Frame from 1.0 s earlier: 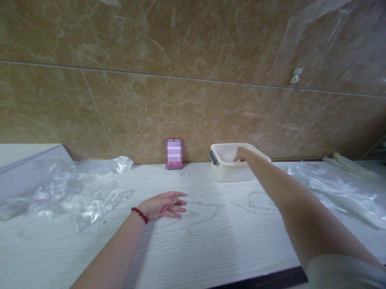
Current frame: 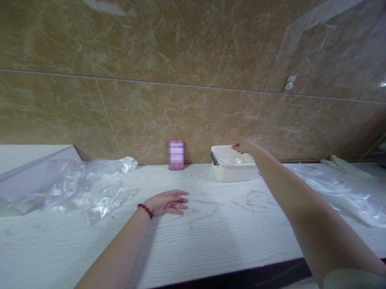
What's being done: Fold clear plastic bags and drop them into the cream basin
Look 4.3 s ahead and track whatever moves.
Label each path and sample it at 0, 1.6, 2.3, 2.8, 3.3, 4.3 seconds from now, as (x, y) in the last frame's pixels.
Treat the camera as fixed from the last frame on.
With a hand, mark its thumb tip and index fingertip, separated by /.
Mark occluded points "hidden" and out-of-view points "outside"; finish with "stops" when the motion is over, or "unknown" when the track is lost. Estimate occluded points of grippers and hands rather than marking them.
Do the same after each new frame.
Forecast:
clear plastic bag: hidden hidden (136, 172) (173, 200) (175, 204) (180, 191)
right hand: (233, 149)/(233, 151) (183, 188)/(185, 190) (177, 195)/(177, 191) (181, 194)/(182, 179) (187, 186)/(185, 187) (193, 191)/(192, 175)

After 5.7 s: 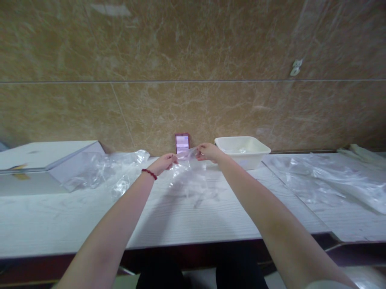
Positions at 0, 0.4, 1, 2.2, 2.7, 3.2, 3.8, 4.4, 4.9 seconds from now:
clear plastic bag: (188, 170) (187, 159) (188, 189) (185, 189) (188, 188) stops
left hand: (178, 160)/(179, 160) (175, 146)/(175, 145) (178, 205)/(179, 201) (167, 178)/(164, 177) (174, 181)/(172, 178) (175, 175)/(177, 181) (174, 188)/(175, 183) (176, 189)/(179, 185) (177, 192)/(179, 185)
right hand: (196, 148)/(196, 150) (195, 140)/(192, 143) (198, 203)/(195, 197) (192, 174)/(190, 172) (182, 187)/(177, 188) (182, 181)/(182, 173) (190, 183)/(185, 186) (186, 188)/(184, 186) (188, 189)/(187, 184)

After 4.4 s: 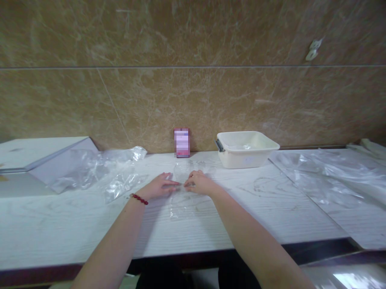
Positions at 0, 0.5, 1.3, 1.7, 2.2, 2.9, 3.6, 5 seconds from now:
left hand: (175, 189)/(178, 184) (177, 193)/(178, 185) (175, 199)/(178, 183) (175, 200)/(178, 183) unknown
right hand: (186, 189)/(184, 186) (189, 190)/(187, 184) (213, 170)/(216, 169) (214, 167)/(214, 168) (212, 167)/(212, 168) (206, 167)/(203, 173) (204, 179)/(200, 174) (198, 177)/(197, 178)

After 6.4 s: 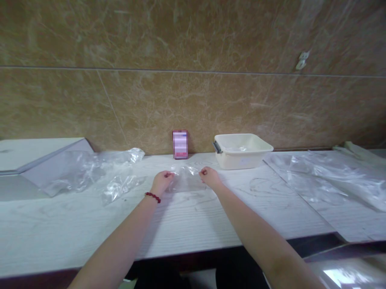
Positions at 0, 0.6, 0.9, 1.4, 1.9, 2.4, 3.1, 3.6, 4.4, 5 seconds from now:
left hand: (175, 174)/(174, 176) (171, 170)/(167, 168) (173, 178)/(167, 175) (177, 181)/(171, 177) (176, 183)/(171, 176) (175, 184)/(171, 178) (174, 184)/(171, 180) (167, 174)/(165, 171) (182, 173)/(185, 169) (193, 182)/(193, 173)

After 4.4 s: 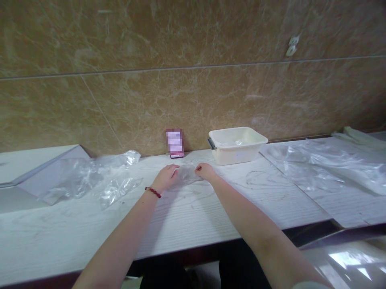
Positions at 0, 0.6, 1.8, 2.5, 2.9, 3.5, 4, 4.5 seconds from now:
left hand: (177, 172)/(180, 168) (189, 180)/(189, 171) unknown
right hand: (195, 172)/(196, 172) (196, 171)/(198, 176) (201, 161)/(200, 162) (197, 171)/(199, 171) (196, 182)/(197, 181) (191, 170)/(191, 168) (184, 180)/(188, 168) (196, 182)/(196, 172)

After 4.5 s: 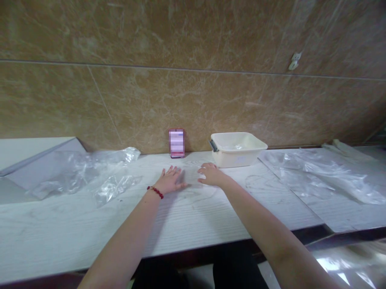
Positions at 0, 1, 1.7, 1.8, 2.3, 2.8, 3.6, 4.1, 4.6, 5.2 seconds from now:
left hand: (186, 185)/(182, 170) (185, 179)/(189, 176) (182, 172)/(187, 169) (182, 174)/(186, 169) (180, 173)/(183, 168) (184, 175)/(186, 169) (184, 179)/(185, 169) (183, 177)/(185, 173) (183, 170)/(182, 173) (182, 174)/(182, 175)
right hand: (197, 183)/(197, 173) (196, 174)/(195, 172) (195, 174)/(195, 176) (196, 173)/(195, 174) (200, 172)/(199, 170) (202, 169)/(201, 166) (199, 174)/(201, 161) (198, 179)/(197, 171) (196, 177)/(194, 168) (201, 170)/(197, 167)

